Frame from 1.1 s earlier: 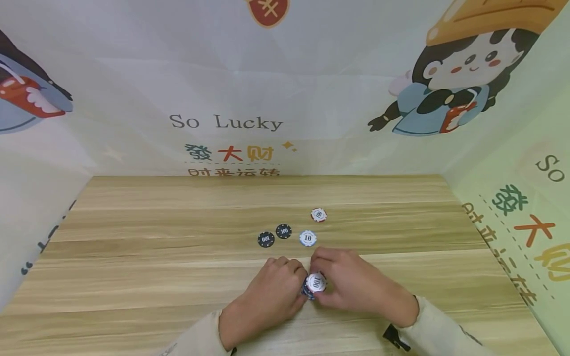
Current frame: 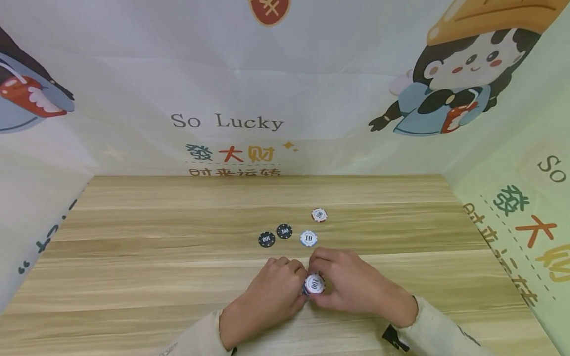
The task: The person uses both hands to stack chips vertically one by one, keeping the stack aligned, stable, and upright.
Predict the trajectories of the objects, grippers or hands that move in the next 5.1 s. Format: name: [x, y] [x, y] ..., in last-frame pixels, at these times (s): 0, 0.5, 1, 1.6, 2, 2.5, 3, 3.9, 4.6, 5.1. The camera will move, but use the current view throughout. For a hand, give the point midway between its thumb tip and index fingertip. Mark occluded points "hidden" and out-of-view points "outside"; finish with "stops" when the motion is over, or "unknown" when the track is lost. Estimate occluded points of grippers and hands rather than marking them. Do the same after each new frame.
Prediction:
white and blue 10 poker chip: [308, 238] [308, 238] [308, 238] [308, 238] [308, 238] [309, 239] [310, 240] [315, 253] [320, 264] [319, 277]
right hand: [302, 279] [307, 261] [310, 243] [307, 234] [300, 233] [300, 236] [302, 237] [307, 249] [310, 260] [309, 273]

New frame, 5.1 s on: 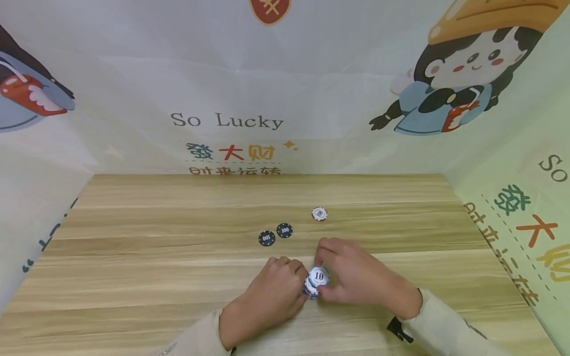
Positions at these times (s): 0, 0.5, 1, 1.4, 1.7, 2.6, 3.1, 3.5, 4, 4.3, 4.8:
right hand: [309, 272] [307, 276] [306, 277] [307, 265] [310, 255] [316, 224] [312, 213] [310, 213] [311, 215] [311, 217] [313, 222]

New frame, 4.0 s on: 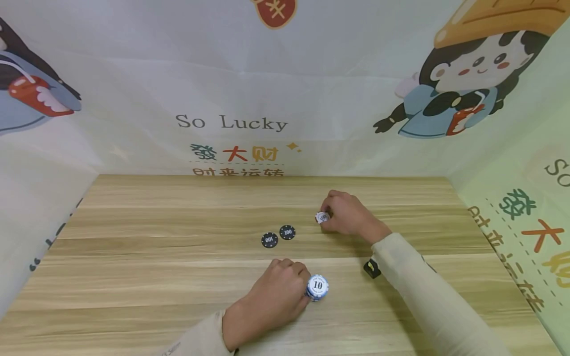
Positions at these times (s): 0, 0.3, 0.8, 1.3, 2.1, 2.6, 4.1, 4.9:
white and red 100 poker chip: [322, 218] [323, 220] [325, 225] [328, 237] [329, 255] [326, 266] [319, 284] [318, 285]
right hand: [314, 217] [314, 219] [316, 224] [319, 235] [319, 251] [314, 262] [309, 278] [309, 282]

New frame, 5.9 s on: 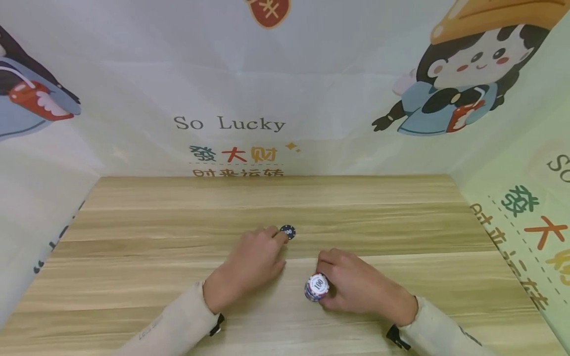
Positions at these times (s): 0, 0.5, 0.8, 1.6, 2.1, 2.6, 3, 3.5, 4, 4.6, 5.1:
black 100 poker chip: [269, 240] [269, 240] [270, 239] [272, 245] [287, 264] [301, 273] [311, 280] [317, 283] stops
left hand: [276, 245] [264, 234] [262, 236] [265, 240] [279, 258] [291, 267] [300, 273] [308, 276] [309, 276] [300, 267] [291, 249]

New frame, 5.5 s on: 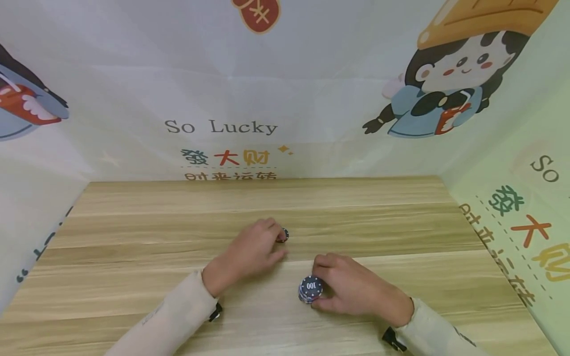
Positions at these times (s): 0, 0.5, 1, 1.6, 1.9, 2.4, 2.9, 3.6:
black 100 poker chip: [283, 235] [281, 236] [281, 235] [281, 239] [280, 241] [283, 250] [295, 266] hidden
left hand: [278, 241] [276, 232] [277, 231] [273, 234] [272, 237] [278, 244] [288, 259] unknown

